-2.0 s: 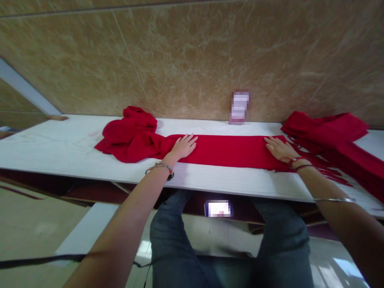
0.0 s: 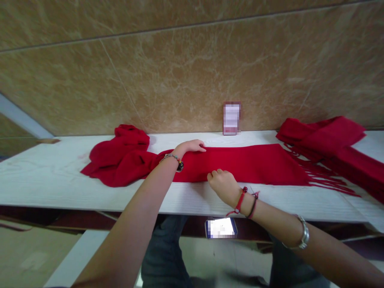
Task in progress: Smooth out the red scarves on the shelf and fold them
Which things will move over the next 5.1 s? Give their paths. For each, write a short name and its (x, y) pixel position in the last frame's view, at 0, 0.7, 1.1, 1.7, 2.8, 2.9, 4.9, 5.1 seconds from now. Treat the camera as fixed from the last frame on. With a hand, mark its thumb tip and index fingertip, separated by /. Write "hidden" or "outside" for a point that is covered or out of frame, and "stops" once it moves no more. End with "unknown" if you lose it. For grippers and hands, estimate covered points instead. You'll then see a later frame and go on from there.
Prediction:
long red fringed scarf: (197, 166) (199, 164) (202, 158) (204, 155) (196, 157) (194, 158) (198, 166) (196, 167)
left hand: (203, 152)/(204, 151) (207, 149)/(208, 150) (208, 137)/(210, 136) (268, 132)/(272, 131) (232, 167)/(239, 164) (231, 165)/(237, 164) (265, 169)/(254, 154) (265, 169)/(252, 153)
right hand: (213, 179)/(211, 181) (212, 180)/(210, 182) (220, 171)/(217, 171) (304, 167)/(295, 167) (293, 173)/(276, 166) (293, 173)/(277, 166) unknown

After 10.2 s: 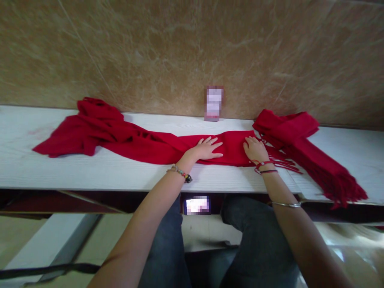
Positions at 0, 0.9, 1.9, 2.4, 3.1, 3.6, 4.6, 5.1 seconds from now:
long red fringed scarf: (174, 150) (176, 149) (170, 149) (170, 146) (184, 149) (179, 150) stops
right hand: (245, 143)/(244, 140) (228, 145)/(226, 139) (228, 142)/(227, 135) (224, 148)/(222, 142) (205, 160)/(201, 151) (209, 160)/(201, 155) (212, 154)/(207, 153) (212, 154)/(207, 155)

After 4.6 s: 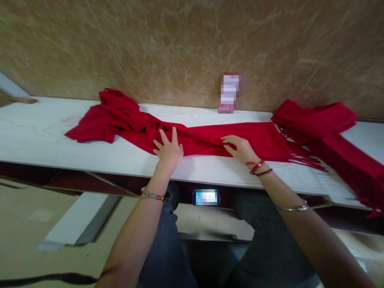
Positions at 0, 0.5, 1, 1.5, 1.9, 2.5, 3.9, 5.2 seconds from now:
left hand: (182, 144)/(174, 128) (185, 133)/(191, 133) (183, 148)/(187, 149) (188, 154)/(193, 153) (195, 151)/(201, 150) (194, 150)/(201, 152) (197, 153)/(207, 148) (210, 130)/(209, 131)
right hand: (225, 146)/(219, 145) (225, 146)/(219, 146) (226, 151)/(222, 154) (229, 157)/(224, 156) (240, 155)/(230, 154) (242, 155)/(234, 158) (230, 159)/(224, 149) (225, 152)/(224, 149)

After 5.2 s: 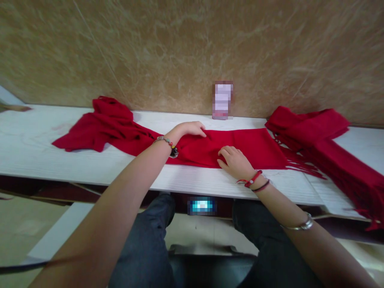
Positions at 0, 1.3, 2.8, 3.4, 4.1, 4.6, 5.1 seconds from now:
long red fringed scarf: (187, 150) (193, 150) (173, 149) (179, 152) (173, 151) stops
left hand: (204, 138)/(203, 138) (213, 134)/(212, 131) (205, 152)/(201, 142) (166, 149)/(176, 145) (149, 138)/(156, 134) (146, 124)/(149, 127) unknown
right hand: (219, 160)/(218, 157) (217, 160)/(211, 154) (214, 148)/(217, 139) (197, 164)/(194, 151) (198, 164)/(191, 157) (199, 161)/(191, 154) (199, 165)/(190, 161)

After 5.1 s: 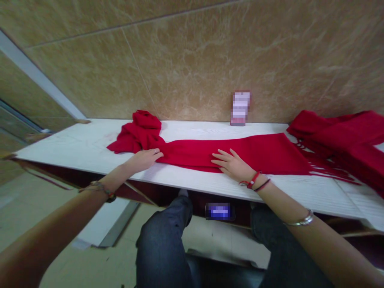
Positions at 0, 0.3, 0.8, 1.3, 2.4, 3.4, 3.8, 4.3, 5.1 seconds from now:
right hand: (219, 167)/(210, 163) (218, 169)/(209, 167) (218, 169)/(210, 168) (219, 169)/(211, 169) (232, 167)/(219, 162) (233, 174)/(223, 171) (236, 168)/(231, 172) (237, 166)/(233, 168) (231, 169)/(226, 162)

